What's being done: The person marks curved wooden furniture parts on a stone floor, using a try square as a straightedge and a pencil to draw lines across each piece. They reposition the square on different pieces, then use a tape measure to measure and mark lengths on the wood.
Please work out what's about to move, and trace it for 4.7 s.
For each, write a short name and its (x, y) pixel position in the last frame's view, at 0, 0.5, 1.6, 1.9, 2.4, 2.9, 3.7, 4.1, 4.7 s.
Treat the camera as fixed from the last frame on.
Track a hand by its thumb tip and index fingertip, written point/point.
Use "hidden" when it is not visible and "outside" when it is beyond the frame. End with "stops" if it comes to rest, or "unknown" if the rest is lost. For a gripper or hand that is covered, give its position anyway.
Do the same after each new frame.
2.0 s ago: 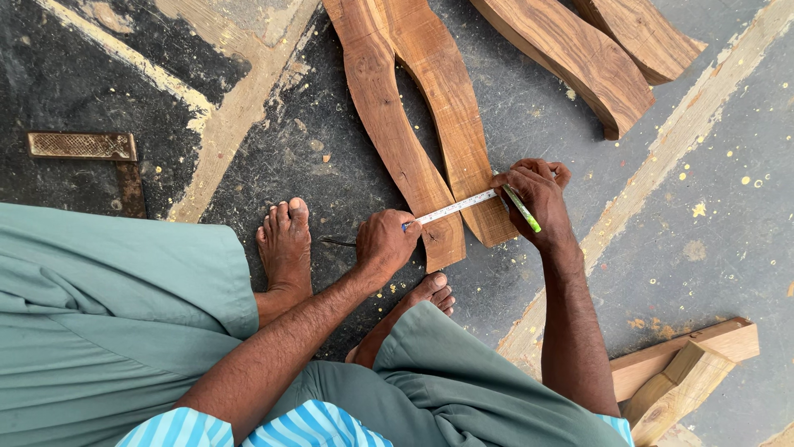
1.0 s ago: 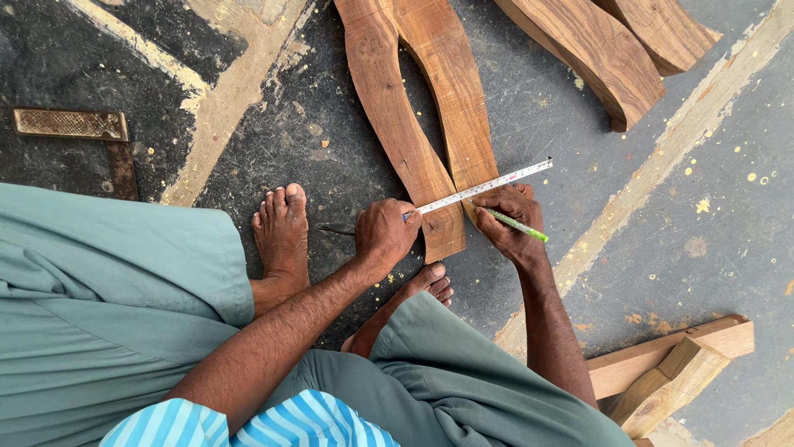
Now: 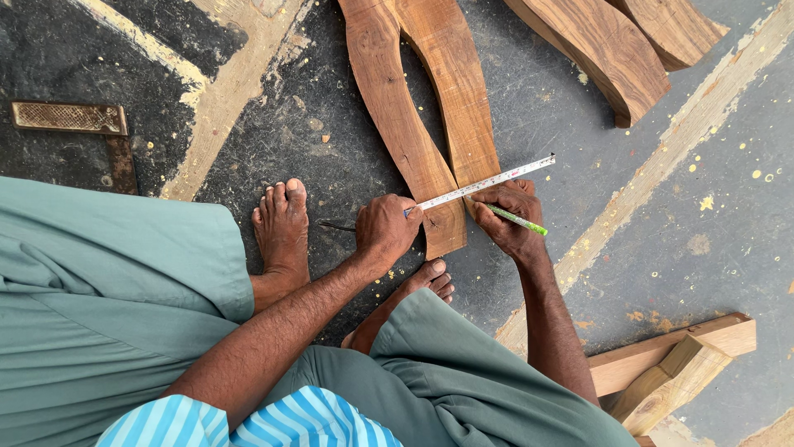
blue and white tape measure: (409, 211) (409, 212) (409, 212) (409, 212) (409, 213) (409, 213) (362, 152) (310, 169) (204, 203)
green pencil: (512, 217) (512, 218) (505, 225) (504, 225) (504, 225) (504, 223) (504, 222) (553, 224) (572, 321)
left hand: (422, 211)/(411, 220) (421, 213)/(411, 220) (422, 213)/(412, 217) (421, 213)/(411, 219) (421, 213)/(410, 220) (421, 213)/(411, 221) (380, 147)/(377, 157) (265, 4)/(260, 11) (156, 172)/(125, 168)
right hand: (474, 206)/(475, 199) (474, 208)/(475, 203) (471, 214)/(471, 206) (470, 213)/(471, 206) (468, 212)/(470, 205) (468, 211)/(470, 205) (469, 210)/(469, 205) (525, 200)/(519, 194) (578, 291)/(563, 269)

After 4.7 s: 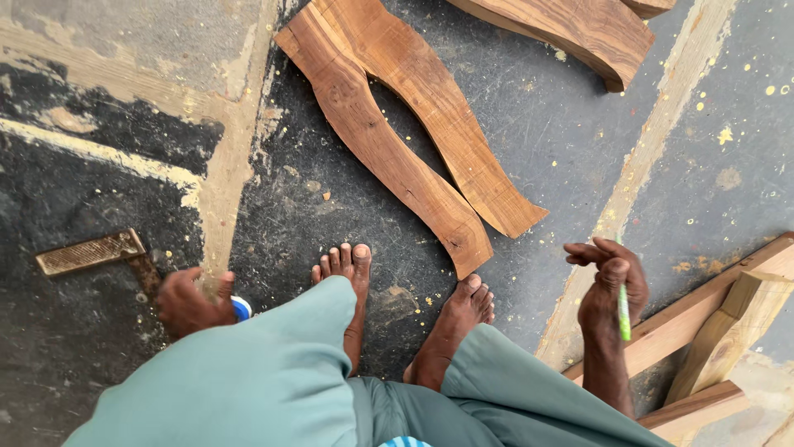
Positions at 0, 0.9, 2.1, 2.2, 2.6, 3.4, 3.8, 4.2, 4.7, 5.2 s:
blue and white tape measure: (239, 308) (274, 275) stops
green pencil: (622, 292) (468, 312) (554, 270) (604, 259) (491, 270) (463, 280) stops
metal try square: (108, 251) (178, 254) (580, 184) (592, 180) (534, 224) (494, 217) (491, 211) (495, 211) stops
left hand: (178, 260)/(149, 265) (150, 252)/(125, 259) (434, 106)/(471, 95) (467, 114)/(505, 100) (437, 227)/(463, 207) (442, 257)/(435, 207) (443, 248)/(430, 195) stops
right hand: (619, 262)/(597, 240) (439, 291)/(436, 282) (517, 248)/(553, 200) (550, 249)/(587, 190) (457, 263)/(486, 232) (444, 264)/(460, 248) stops

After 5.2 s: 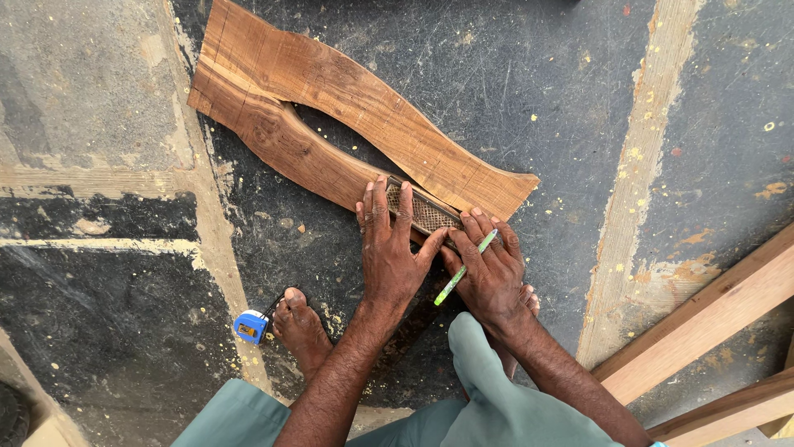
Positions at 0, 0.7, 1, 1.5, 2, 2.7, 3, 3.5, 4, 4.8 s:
green pencil: (465, 267) (480, 271) (489, 256) (489, 253) (489, 252) (489, 254) (488, 253) (505, 258) (505, 194) (494, 206)
metal try square: (432, 217) (436, 221) (444, 216) (443, 209) (442, 208) (444, 209) (444, 210) (451, 211) stops
left hand: (444, 234)/(407, 185) (447, 233)/(408, 183) (451, 225)/(413, 174) (455, 218)/(416, 169) stops
right hand: (443, 253)/(454, 232) (450, 262)/(471, 234) (459, 252)/(476, 219) (459, 244)/(473, 216) (459, 245)/(470, 215) (460, 245)/(470, 219) (461, 246)/(469, 218) (473, 246)/(492, 215) (480, 194)/(475, 183) (472, 211)/(464, 196)

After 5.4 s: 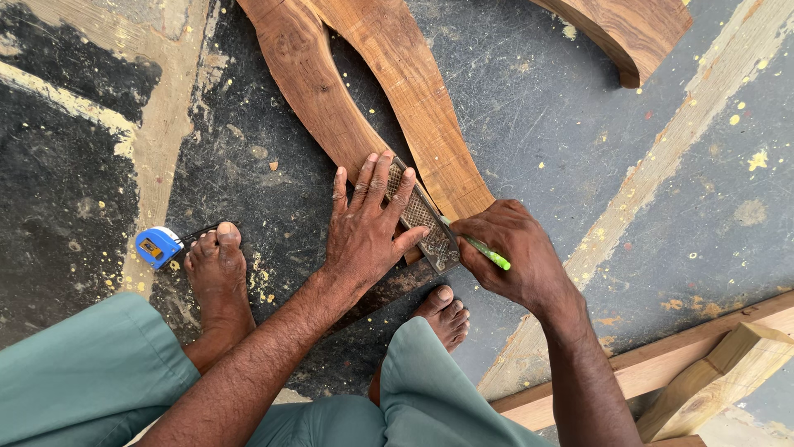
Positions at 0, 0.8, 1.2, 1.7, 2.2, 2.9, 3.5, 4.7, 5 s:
green pencil: (478, 245) (489, 235) (456, 223) (454, 226) (450, 221) (449, 259) (442, 247) (435, 260) (433, 261)
right hand: (456, 246)/(451, 229) (468, 236)/(463, 220) (438, 224)/(438, 201) (439, 228)/(435, 204) (436, 225)/(432, 202) (431, 266)/(465, 240) (419, 256)/(455, 232) (425, 263)/(457, 230) (422, 265)/(455, 232)

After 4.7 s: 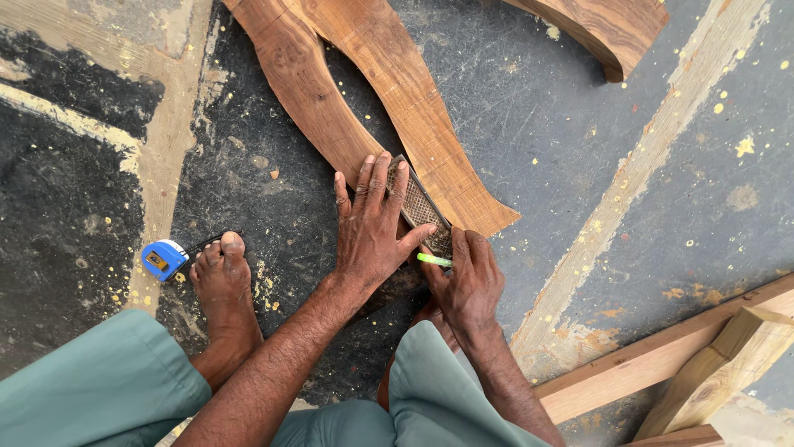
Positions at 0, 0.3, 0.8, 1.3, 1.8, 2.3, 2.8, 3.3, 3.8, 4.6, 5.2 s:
blue and white tape measure: (163, 260) (163, 260) (163, 260) (163, 260) (163, 260) (163, 260) (163, 260) (163, 260) (163, 260) (163, 260) (160, 230)
green pencil: (435, 260) (433, 260) (430, 260) (430, 258) (514, 226) (477, 216) (444, 159) (462, 192) (489, 230) (430, 219) (697, 226)
metal try square: (423, 216) (424, 216) (425, 220) (425, 220) (431, 227) (431, 226) (430, 224) (430, 222) (429, 223) (424, 215) (675, 231)
left hand: (435, 231)/(403, 166) (432, 231)/(402, 167) (428, 234)/(399, 169) (427, 233)/(398, 169) (427, 234)/(400, 170) (425, 234)/(400, 170) (427, 233)/(402, 169) (429, 234)/(403, 170) (428, 231)/(402, 168) (395, 178)/(388, 151) (178, 216)/(163, 223)
right hand: (426, 263)/(456, 228) (423, 265)/(453, 231) (421, 265)/(452, 231) (422, 265)/(452, 231) (516, 218)/(482, 216) (452, 220)/(450, 205) (429, 165)/(431, 164) (443, 202)/(438, 182) (472, 239)/(465, 220) (416, 240)/(454, 217) (667, 236)/(682, 252)

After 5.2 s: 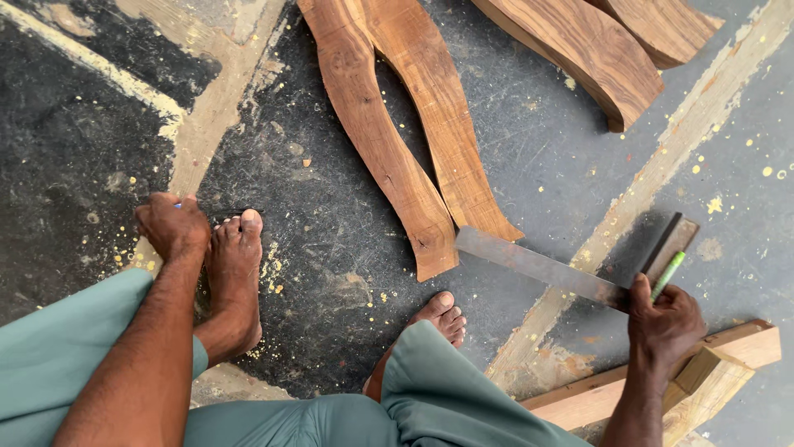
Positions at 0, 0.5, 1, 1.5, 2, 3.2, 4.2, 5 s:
blue and white tape measure: (179, 205) (305, 188) (469, 306) (380, 205) (385, 208) (387, 206) (386, 205) (397, 224)
green pencil: (666, 276) (730, 264) (502, 302) (529, 146) (531, 136) (531, 133) (532, 134) (540, 154)
metal try square: (651, 267) (668, 283) stops
left hand: (191, 196)/(175, 201) (299, 155)/(327, 159) (478, 302)/(480, 261) (392, 202)/(384, 205) (404, 204)/(396, 204) (405, 204)/(396, 204) (403, 205)/(395, 205) (415, 222)/(404, 220)
right hand: (640, 281)/(652, 297) (703, 279)/(703, 284) (458, 314)/(459, 287) (508, 166)/(511, 170) (501, 151)/(504, 153) (503, 151)/(506, 153) (504, 152)/(506, 156) (513, 172)/(516, 177)

